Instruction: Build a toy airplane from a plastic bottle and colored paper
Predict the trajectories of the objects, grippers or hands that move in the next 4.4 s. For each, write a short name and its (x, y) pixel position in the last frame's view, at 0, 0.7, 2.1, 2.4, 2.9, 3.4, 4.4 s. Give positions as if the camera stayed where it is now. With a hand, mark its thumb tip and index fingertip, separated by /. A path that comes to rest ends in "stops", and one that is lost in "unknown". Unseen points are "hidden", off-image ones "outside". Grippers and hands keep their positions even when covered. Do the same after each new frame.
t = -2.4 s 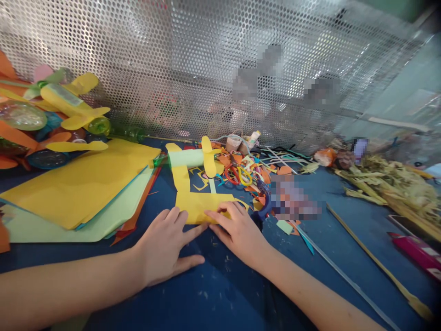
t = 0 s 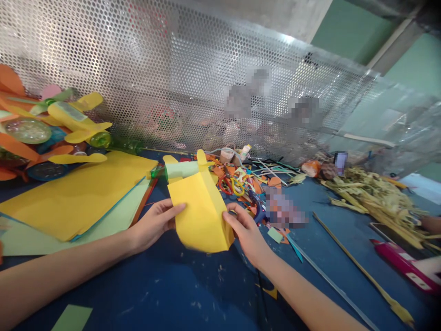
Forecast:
small yellow paper sheet: (201, 212) (200, 233) (196, 216) (194, 213) (194, 213) (185, 155) (174, 151)
red and yellow scissors: (235, 184) (235, 184) (235, 184) (229, 183) (243, 183) hidden (191, 216)
left hand: (186, 206)/(192, 204) (189, 210)/(193, 216) (186, 208)/(192, 210) (183, 204)/(188, 208) (184, 204)/(189, 208) (173, 155)/(178, 155) (163, 152)/(168, 151)
right hand: (224, 213)/(226, 216) (221, 214)/(224, 222) (233, 183)/(235, 185) (226, 186)/(231, 183) (230, 184)/(232, 192) (230, 190)/(209, 204) (213, 204)/(203, 218)

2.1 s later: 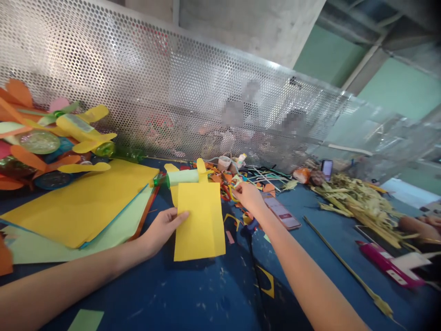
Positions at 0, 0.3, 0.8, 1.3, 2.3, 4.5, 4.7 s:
small yellow paper sheet: (199, 221) (197, 218) (197, 218) (189, 165) (178, 161) (186, 165) (186, 165)
red and yellow scissors: (233, 191) (229, 190) (242, 190) (226, 208) (215, 212) stops
left hand: (190, 213)/(194, 215) (187, 210)/(191, 214) (188, 210)/(192, 214) (178, 165)/(181, 164) (169, 162)/(173, 160) (174, 165)/(180, 164) (175, 166)/(180, 165)
right hand: (231, 190)/(233, 192) (224, 193)/(229, 190) (229, 191)/(230, 198) (230, 196)/(211, 210) (216, 209)/(206, 223) (216, 209)/(222, 226) (214, 210)/(222, 227)

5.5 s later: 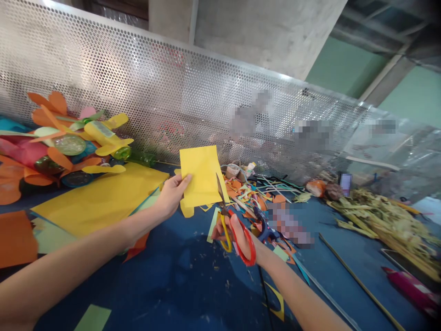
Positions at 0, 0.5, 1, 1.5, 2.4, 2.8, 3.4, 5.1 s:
small yellow paper sheet: (202, 176) (206, 183) (205, 183) (205, 184) (208, 189) (212, 195) (213, 196) (209, 216)
left hand: (193, 176)/(197, 177) (197, 181)/(201, 182) (197, 181)/(200, 183) (197, 181)/(200, 183) (202, 186)/(205, 188) (206, 190)/(210, 192) stops

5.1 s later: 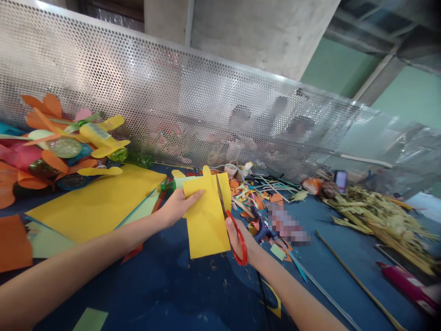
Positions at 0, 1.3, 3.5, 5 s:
small yellow paper sheet: (206, 216) (200, 216) hidden (77, 201)
yellow paper strip: (225, 191) hidden (203, 217) (232, 162)
red and yellow scissors: hidden (222, 221) (234, 209) (234, 209)
green bottle airplane with yellow wings: (183, 183) (183, 183) (183, 183) (195, 212)

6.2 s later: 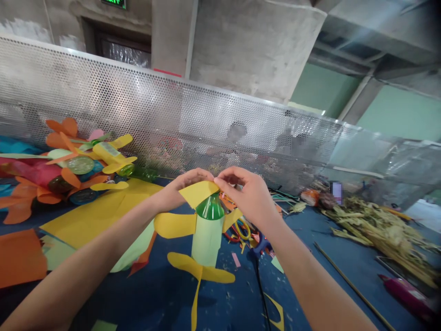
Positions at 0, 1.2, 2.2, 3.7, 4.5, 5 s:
yellow paper strip: (202, 191) (209, 207) (218, 208) (218, 208) (262, 179) (225, 220)
green bottle airplane with yellow wings: (207, 234) (208, 240) (212, 243) (212, 243) (207, 217) (189, 180)
left hand: (207, 193)/(214, 180) (212, 191)/(214, 189) (213, 199)/(216, 195) (210, 200)/(215, 193) (206, 187)/(208, 162) (191, 194)/(195, 185)
right hand: (219, 180)/(218, 184) (218, 196)/(221, 191) (230, 209)/(226, 199) (230, 208)/(226, 195) (256, 182)/(255, 180) (223, 220)/(223, 217)

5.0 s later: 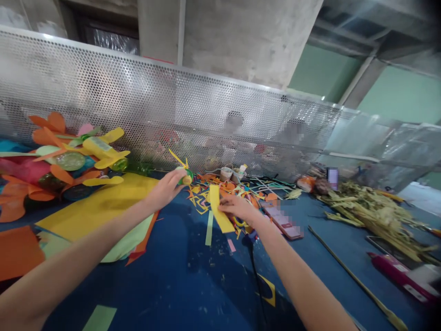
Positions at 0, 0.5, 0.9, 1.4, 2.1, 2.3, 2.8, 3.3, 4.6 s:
yellow paper strip: (219, 209) (210, 237) stops
green bottle airplane with yellow wings: (182, 171) (181, 186) stops
left hand: (184, 185)/(188, 175) (177, 209)/(188, 208) (192, 221)/(199, 219) (206, 270)/(211, 255) (207, 271)/(212, 256) (207, 271)/(213, 255) (206, 271)/(212, 256) (207, 272)/(213, 256) (206, 271)/(211, 251)
right hand: (218, 209)/(218, 206) (217, 225)/(217, 221) (247, 201)/(245, 201) (251, 199)/(249, 200) (268, 215)/(267, 218) (270, 219)/(266, 221) (263, 220)/(265, 220) (262, 210)/(266, 212) (240, 198)/(232, 206)

